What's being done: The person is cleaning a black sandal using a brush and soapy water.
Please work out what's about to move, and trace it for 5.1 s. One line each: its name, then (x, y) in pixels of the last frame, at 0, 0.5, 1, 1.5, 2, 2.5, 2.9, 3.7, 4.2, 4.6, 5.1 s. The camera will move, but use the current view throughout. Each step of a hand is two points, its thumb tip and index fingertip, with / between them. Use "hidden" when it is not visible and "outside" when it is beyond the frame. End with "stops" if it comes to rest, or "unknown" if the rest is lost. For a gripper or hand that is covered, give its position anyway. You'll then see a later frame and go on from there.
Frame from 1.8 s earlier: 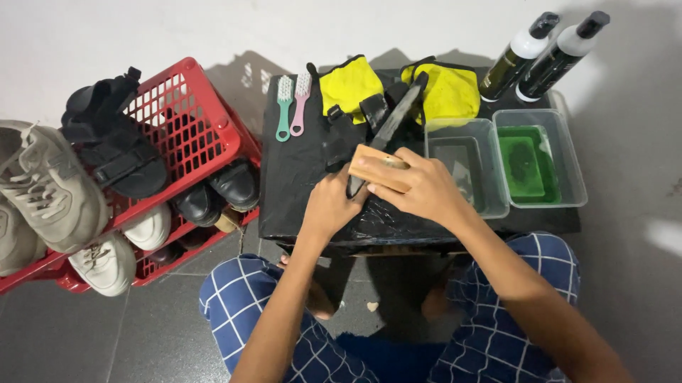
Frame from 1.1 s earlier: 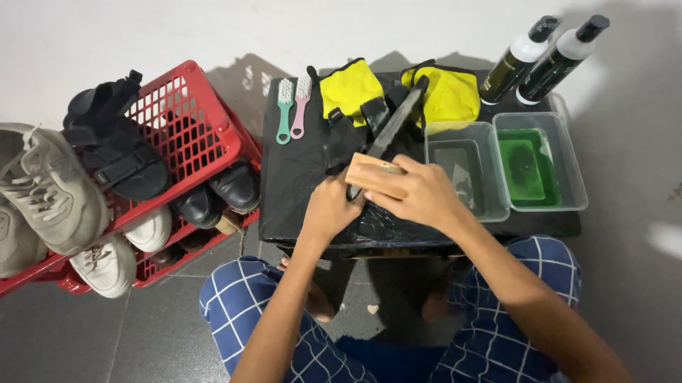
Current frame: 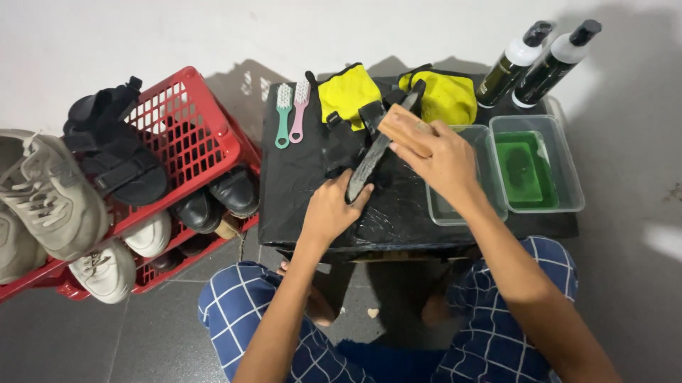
wooden scrub brush: (407, 130) (380, 176) (412, 119) (403, 128) (392, 143) (384, 154) (408, 117) (382, 158) (398, 139) (408, 130) (387, 155)
right hand: (394, 148)/(405, 135) (372, 191)/(377, 183) (402, 136)/(408, 129) (391, 144)/(400, 139) (383, 160)/(388, 153) (374, 174)/(387, 167) (392, 133)/(411, 129) (369, 179)/(383, 171) (381, 157)/(399, 148) (393, 147)/(407, 143) (378, 173)/(390, 162)

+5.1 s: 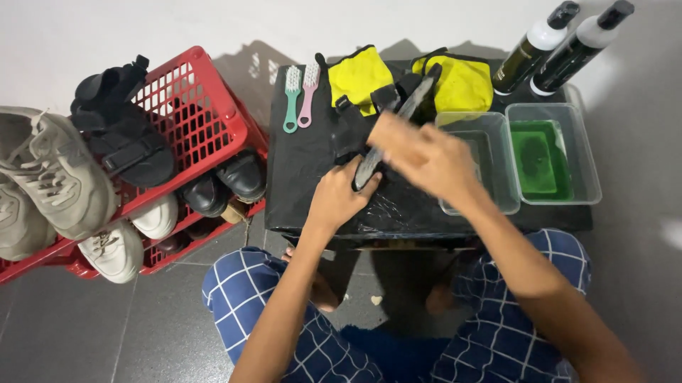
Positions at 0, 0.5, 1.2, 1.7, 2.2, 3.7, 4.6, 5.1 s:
wooden scrub brush: (397, 139) (382, 168) (390, 152) (422, 102) (393, 154) (397, 133) (382, 161) (383, 157)
right hand: (387, 157)/(400, 147) (373, 186)/(380, 178) (378, 169)/(391, 160) (405, 118)/(417, 109) (383, 176)/(389, 163) (385, 158)/(400, 149) (369, 183)/(384, 173) (369, 177)/(378, 166)

